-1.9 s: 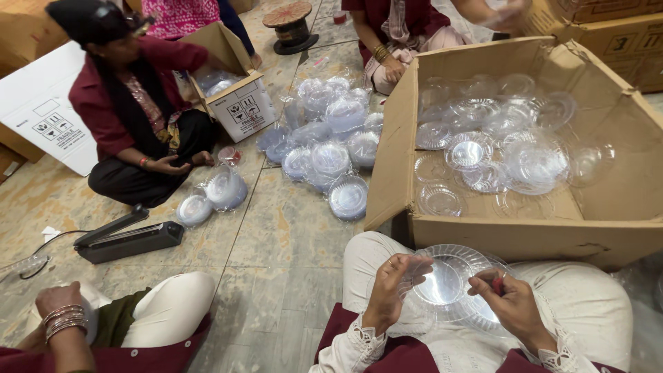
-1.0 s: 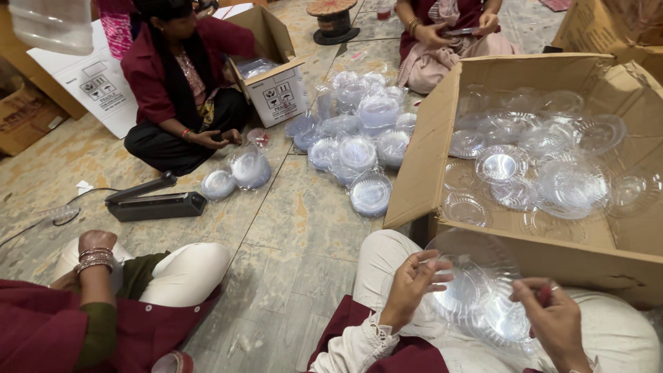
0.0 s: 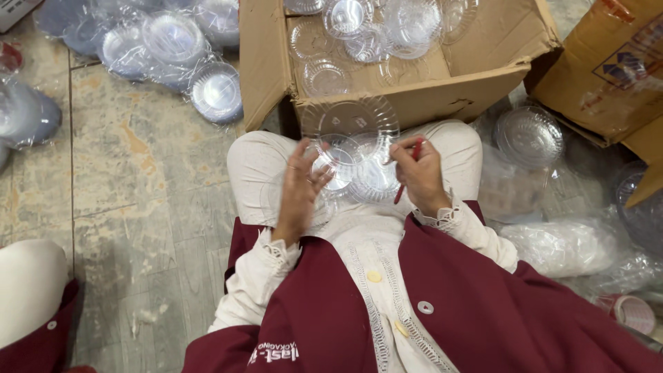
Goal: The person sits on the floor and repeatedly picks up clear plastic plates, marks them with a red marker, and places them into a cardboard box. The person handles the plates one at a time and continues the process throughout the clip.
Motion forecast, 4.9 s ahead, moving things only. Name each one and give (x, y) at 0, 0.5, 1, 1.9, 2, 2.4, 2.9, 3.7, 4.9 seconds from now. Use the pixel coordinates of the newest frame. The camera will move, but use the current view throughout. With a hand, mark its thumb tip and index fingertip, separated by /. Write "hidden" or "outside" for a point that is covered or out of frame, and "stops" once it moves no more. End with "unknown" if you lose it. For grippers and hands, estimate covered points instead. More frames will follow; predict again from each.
red-handled cutter tool: (414, 155) (387, 161) (360, 167) (331, 175) (352, 156) (385, 147) (380, 158) (354, 161) (382, 136)
clear ribbed plastic plate: (350, 137) (321, 140) (297, 143) (281, 131) (281, 132) (324, 162) (324, 161) (306, 161) (338, 148)
left hand: (302, 158)/(307, 142) (315, 166)/(320, 154) (295, 166)/(295, 155) (275, 154)/(275, 144) (276, 158)/(278, 149) (282, 133)/(291, 113) (299, 149)/(309, 145) (274, 156)/(284, 150) (311, 148)/(274, 121)
right hand: (392, 150)/(395, 150) (399, 161)/(398, 150) (347, 192)/(360, 169) (321, 193)/(325, 176) (335, 173)/(341, 159) (374, 156)/(372, 156) (369, 194)/(380, 162) (335, 182)/(339, 154) (357, 129)/(363, 138)

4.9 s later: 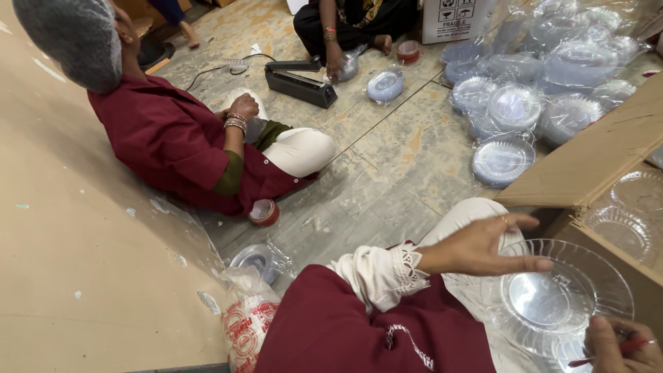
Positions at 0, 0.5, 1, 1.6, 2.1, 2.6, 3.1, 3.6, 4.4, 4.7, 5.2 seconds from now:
red-handled cutter tool: (625, 347) (569, 328) (567, 328) (599, 334) (600, 338) (572, 334) (554, 334) outside (626, 338) (612, 326) outside
clear ribbed plastic plate: (559, 298) (540, 269) (552, 262) (575, 267) (570, 267) (558, 259) (560, 258) (482, 271) (491, 245) (508, 284) (479, 274)
left hand: (540, 272)/(531, 224) (510, 240)/(522, 235) (515, 233)/(526, 226) (541, 242)/(552, 239) (547, 266)/(560, 260) (530, 275)/(542, 275) (535, 279)/(547, 276) (505, 247)/(496, 224) (468, 206)/(461, 208) (488, 235)/(486, 240) (471, 227)/(471, 234)
right hand: (600, 308)/(597, 322) (541, 311)/(567, 311) (541, 306)/(564, 313) (566, 310)/(597, 327) (570, 315)/(587, 331) (521, 318)/(572, 338) (535, 319)/(555, 337) outside (591, 319)/(610, 322) (580, 305)/(588, 313) outside

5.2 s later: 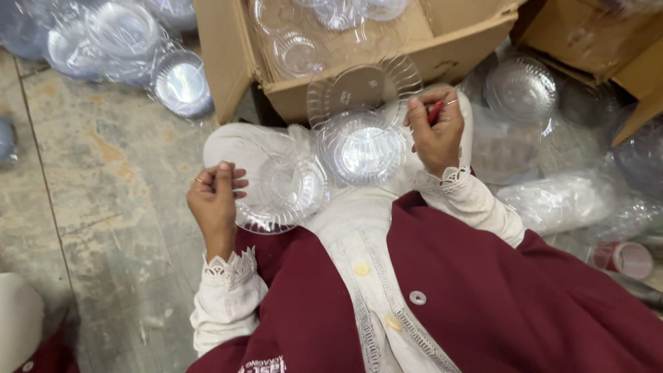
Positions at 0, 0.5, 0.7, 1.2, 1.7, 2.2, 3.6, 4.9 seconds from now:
red-handled cutter tool: (433, 112) (440, 117) (447, 116) (358, 139) (372, 106) (376, 123) (356, 137) (366, 138)
clear ribbed plastic plate: (273, 181) (270, 181) (275, 180) (298, 178) hidden hidden hidden hidden
clear ribbed plastic plate: (365, 104) (369, 104) (376, 106) (298, 146) (286, 137) (305, 165) (291, 152) (297, 130)
left hand: (224, 164)/(233, 166) (219, 161)/(227, 165) (216, 160)/(225, 164) (245, 147)/(253, 144) (281, 164)/(285, 155) (291, 184)/(297, 179) (279, 170)/(286, 164) (289, 154)/(294, 147)
right hand: (413, 102)/(421, 103) (420, 109)/(428, 111) (425, 109)/(433, 107) (340, 141)/(340, 143) (374, 110)/(360, 105) (377, 182)/(372, 126) (352, 186)/(363, 143) (349, 171)/(367, 140)

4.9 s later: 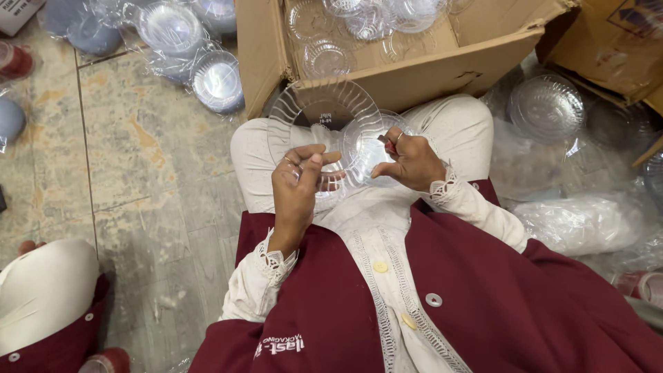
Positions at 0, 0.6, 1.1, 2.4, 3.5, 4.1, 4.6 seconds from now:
red-handled cutter tool: (390, 146) (371, 153) (359, 151) (383, 137) (385, 127) (379, 143) (375, 136)
clear ribbed plastic plate: (324, 133) (313, 122) (305, 122) (319, 155) (312, 159) (314, 158) (305, 130)
left hand: (315, 156)/(320, 149) (313, 149)/(315, 139) (310, 144)/(316, 134) (295, 157)/(306, 157) (285, 160)/(299, 159) (288, 161)/(300, 161) (284, 147)/(294, 141)
right hand: (371, 177)/(390, 148) (353, 168)/(373, 152) (346, 158)/(363, 152) (384, 178)/(390, 144) (383, 165)/(394, 134) (374, 158)/(389, 147) (356, 177)/(379, 143)

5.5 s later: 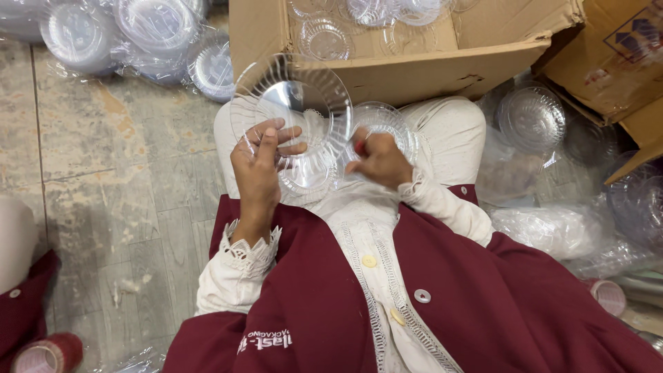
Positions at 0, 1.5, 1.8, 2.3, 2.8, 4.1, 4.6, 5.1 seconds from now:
red-handled cutter tool: (360, 147) (361, 131) (357, 134) (359, 129) (355, 137) (386, 115) (375, 139) (366, 142)
clear ribbed plastic plate: (292, 111) (295, 109) (293, 108) (295, 105) (294, 110) (319, 113) (314, 114) (305, 105)
left hand: (271, 129)/(281, 124) (274, 127)/(283, 119) (276, 128)/(284, 118) (282, 129)/(288, 120) (283, 132)/(290, 121) (294, 124)/(305, 112) (290, 127)/(303, 123) (284, 128)/(297, 120)
right hand: (342, 172)/(368, 154) (341, 162)/(366, 138) (335, 156)/(360, 140) (333, 160)/(360, 135) (336, 147)/(356, 147) (368, 108)/(374, 112) (354, 168)/(375, 144) (347, 161)/(368, 148)

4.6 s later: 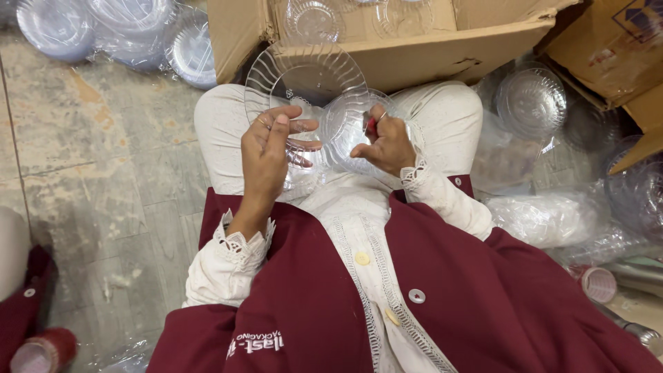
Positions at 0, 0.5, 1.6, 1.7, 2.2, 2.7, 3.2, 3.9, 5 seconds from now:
red-handled cutter tool: (371, 125) (361, 129) (367, 112) (380, 107) (373, 126) (361, 130) (362, 126) (358, 128) (317, 124)
clear ribbed plastic plate: (307, 100) (297, 91) (299, 92) (313, 92) (302, 100) (296, 94) (298, 94) (298, 89) (270, 77)
left hand: (282, 115)/(296, 110) (276, 116)/(289, 107) (294, 114)/(295, 102) (306, 110)/(303, 95) (275, 110)/(287, 104) (275, 111)/(285, 103) (276, 116)/(286, 106) (285, 118)/(290, 103) (268, 102)/(270, 87)
right hand: (350, 156)/(371, 129) (342, 149)/(364, 134) (353, 103)/(357, 105) (362, 93)/(365, 98) (345, 165)/(371, 127) (346, 140)/(360, 133) (344, 143)/(364, 131) (335, 145)/(358, 130) (304, 132)/(316, 130)

